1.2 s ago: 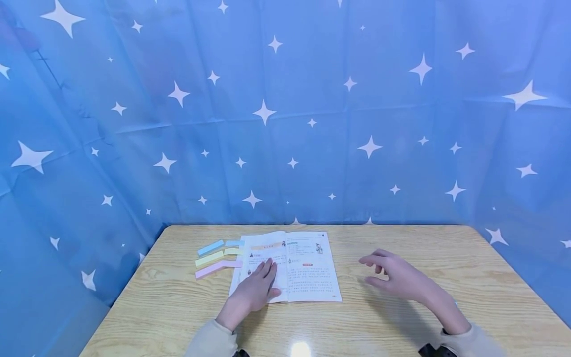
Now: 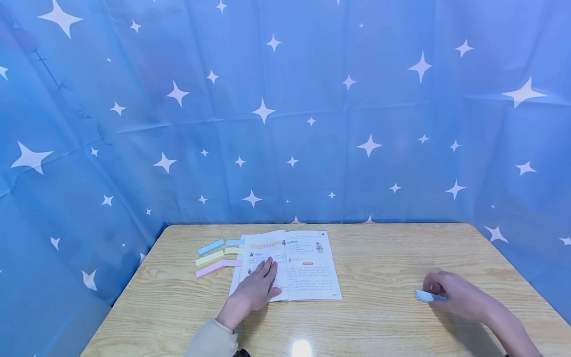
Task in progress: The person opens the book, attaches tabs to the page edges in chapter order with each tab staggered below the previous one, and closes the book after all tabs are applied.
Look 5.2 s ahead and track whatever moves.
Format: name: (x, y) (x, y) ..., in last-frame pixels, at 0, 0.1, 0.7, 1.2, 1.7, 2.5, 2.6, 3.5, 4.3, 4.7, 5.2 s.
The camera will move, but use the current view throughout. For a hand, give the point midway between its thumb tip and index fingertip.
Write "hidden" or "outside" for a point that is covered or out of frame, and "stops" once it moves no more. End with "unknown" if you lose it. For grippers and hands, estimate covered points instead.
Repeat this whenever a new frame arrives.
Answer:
blue sticky tab pad: (431, 297) (431, 296) (423, 283) (408, 272) (383, 261) (342, 258) (338, 258) (324, 258) (289, 258) (266, 262) (244, 267)
left hand: (285, 277) (285, 277) (284, 274) (284, 261) (299, 258) (334, 260) (335, 261) (322, 261) (284, 263) (263, 267) (240, 271)
right hand: (434, 300) (435, 301) (426, 287) (410, 273) (385, 263) (344, 261) (340, 261) (338, 260) (337, 255) (339, 253) (337, 250)

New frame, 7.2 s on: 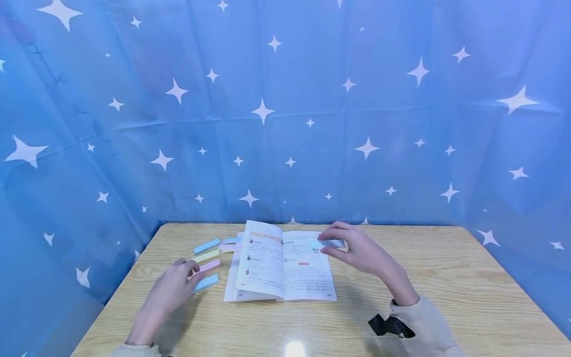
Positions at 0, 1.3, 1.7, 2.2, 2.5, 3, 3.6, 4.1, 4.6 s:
single blue sticky tab: (327, 244) (336, 257) (340, 263) (338, 268) (337, 269) (337, 271) hidden hidden hidden
left hand: (209, 276) (286, 264) (306, 269) (322, 276) (326, 279) (332, 282) (332, 285) (330, 283) (322, 281)
right hand: (327, 247) (338, 260) (342, 267) (341, 272) (341, 274) (342, 277) (335, 280) stops

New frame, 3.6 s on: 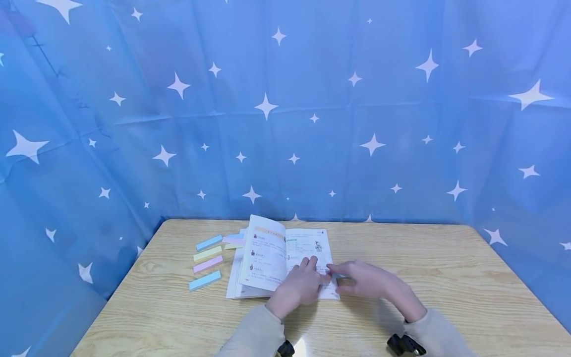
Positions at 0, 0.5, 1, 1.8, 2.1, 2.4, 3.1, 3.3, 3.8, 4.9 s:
left hand: (335, 283) (333, 281) (325, 280) (281, 262) (266, 264) (255, 271) (247, 278) (246, 286) (244, 283) (265, 258)
right hand: (338, 279) (339, 281) (336, 279) (318, 274) (305, 274) (289, 284) (279, 289) (279, 287) (282, 286) (273, 262)

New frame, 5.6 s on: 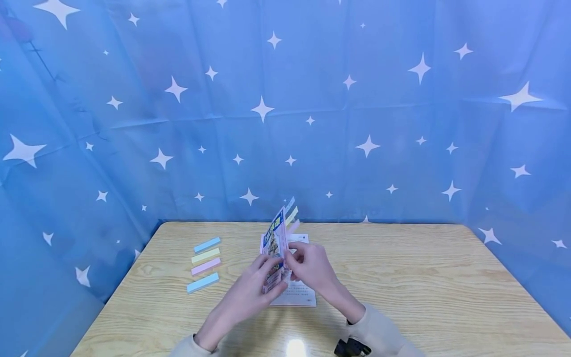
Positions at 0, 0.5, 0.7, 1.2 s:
left hand: (293, 271) (288, 280) (288, 284) (286, 291)
right hand: (291, 253) (305, 261) (310, 270) (306, 290)

